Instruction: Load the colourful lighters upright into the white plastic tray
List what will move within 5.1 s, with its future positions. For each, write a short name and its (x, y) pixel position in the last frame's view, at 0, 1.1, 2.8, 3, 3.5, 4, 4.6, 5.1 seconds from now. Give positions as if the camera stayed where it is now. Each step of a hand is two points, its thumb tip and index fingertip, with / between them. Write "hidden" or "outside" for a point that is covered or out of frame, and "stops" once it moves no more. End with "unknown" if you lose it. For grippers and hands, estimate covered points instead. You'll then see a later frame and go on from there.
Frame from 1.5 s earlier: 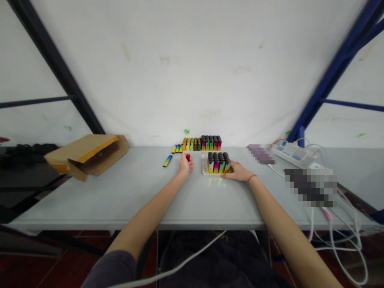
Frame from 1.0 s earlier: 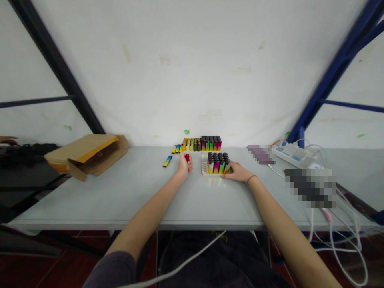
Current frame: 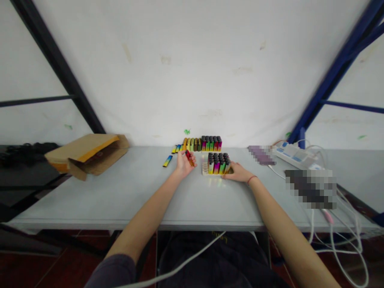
red and yellow lighter: (190, 158) hidden (205, 158) stops
blue and yellow lighter: (167, 161) (167, 161) (189, 156) (190, 157) (190, 157) (189, 155) (193, 153) (200, 159)

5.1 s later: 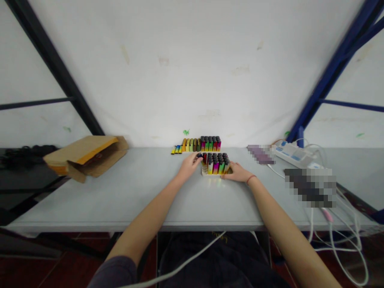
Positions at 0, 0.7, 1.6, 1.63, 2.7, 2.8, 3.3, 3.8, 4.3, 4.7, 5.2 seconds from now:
green and yellow lighter: (180, 149) hidden (178, 158) (179, 157) (191, 158) (190, 157) (190, 157) (189, 157) (191, 155) (201, 158) (203, 162)
left hand: (202, 158)/(201, 157) (187, 153)/(186, 146) (180, 160)/(178, 162) (180, 160)/(179, 161) (187, 146)/(191, 156) (188, 147)/(191, 157) (187, 152)/(192, 155) (184, 150)/(189, 156) (189, 144)/(192, 151) (204, 154)/(204, 152) (206, 160)/(206, 156)

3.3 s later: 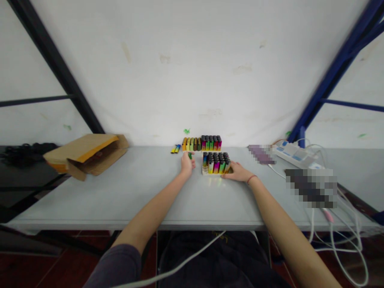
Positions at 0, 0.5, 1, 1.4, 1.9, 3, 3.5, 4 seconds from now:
green and yellow lighter: (190, 156) (189, 156) (192, 154) (202, 157) (204, 162) stops
blue and yellow lighter: (177, 149) (177, 149) (177, 149) (177, 149) (177, 149) (177, 149) (177, 151) (181, 157)
left hand: (188, 151)/(192, 154) (185, 149)/(190, 155) (190, 144)/(192, 150) (205, 154)/(205, 151) (206, 160)/(206, 155) (180, 153)/(179, 147) (178, 153)/(176, 154) (182, 161)/(180, 160)

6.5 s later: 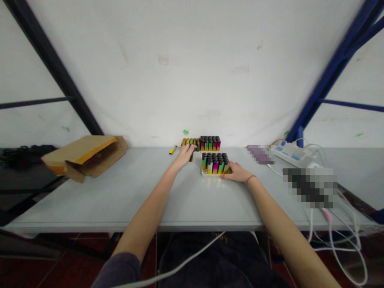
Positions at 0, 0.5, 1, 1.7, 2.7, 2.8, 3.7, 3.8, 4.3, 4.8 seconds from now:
blue and yellow lighter: (192, 154) (203, 164) stops
yellow lighter: (173, 150) (173, 150) (173, 150) (174, 150) (184, 157) (185, 156) (193, 156) (193, 156) (188, 154) (185, 151)
left hand: (195, 144)/(195, 147) (205, 165)/(207, 162) (206, 165)/(207, 159) (177, 156)/(179, 153) (184, 162)/(185, 157) (187, 160)/(187, 155) (198, 156)/(195, 160) (197, 156)/(194, 160) (190, 153)/(191, 156) (188, 151)/(186, 155)

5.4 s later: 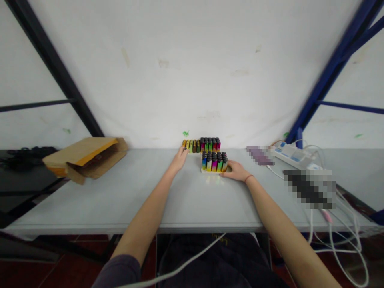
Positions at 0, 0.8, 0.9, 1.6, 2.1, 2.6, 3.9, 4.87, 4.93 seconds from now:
white plastic tray of lighters: (214, 163) (214, 164) (214, 163) (214, 163) (216, 164) (242, 158) (230, 146) stops
yellow lighter: (185, 150) (201, 163) (203, 164) stops
left hand: (189, 151)/(187, 152) (204, 161)/(205, 160) (204, 162)/(206, 160) (205, 163)/(207, 162) (191, 155)/(190, 159) (187, 157)/(188, 162) (190, 160)/(190, 165) (206, 170)/(207, 164) (206, 170)/(207, 164)
right hand: (219, 174)/(220, 166) (219, 174)/(219, 166) (219, 174)/(219, 166) (219, 174)/(219, 165) (220, 176)/(221, 165) (243, 171)/(248, 167) (230, 154)/(239, 151) (217, 168)/(219, 161) (217, 168)/(219, 161)

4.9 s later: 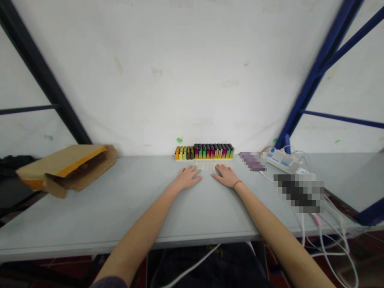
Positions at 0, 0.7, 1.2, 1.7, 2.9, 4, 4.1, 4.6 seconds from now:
white plastic tray of lighters: (224, 152) (224, 152) (224, 152) (225, 154) (207, 176) stops
yellow lighter: (200, 173) (200, 173) (200, 173) (200, 173) (200, 173) (190, 184) (181, 190) (181, 190)
left hand: (201, 177)/(201, 171) (201, 177)/(201, 171) (202, 178)/(201, 172) (201, 178)/(200, 171) (200, 185)/(201, 169) (196, 178)/(198, 163) (195, 179)/(199, 164) (197, 174)/(197, 164)
right hand: (212, 175)/(213, 167) (214, 172)/(216, 164) (228, 156)/(232, 154) (228, 162)/(235, 157) (212, 189)/(210, 171) stops

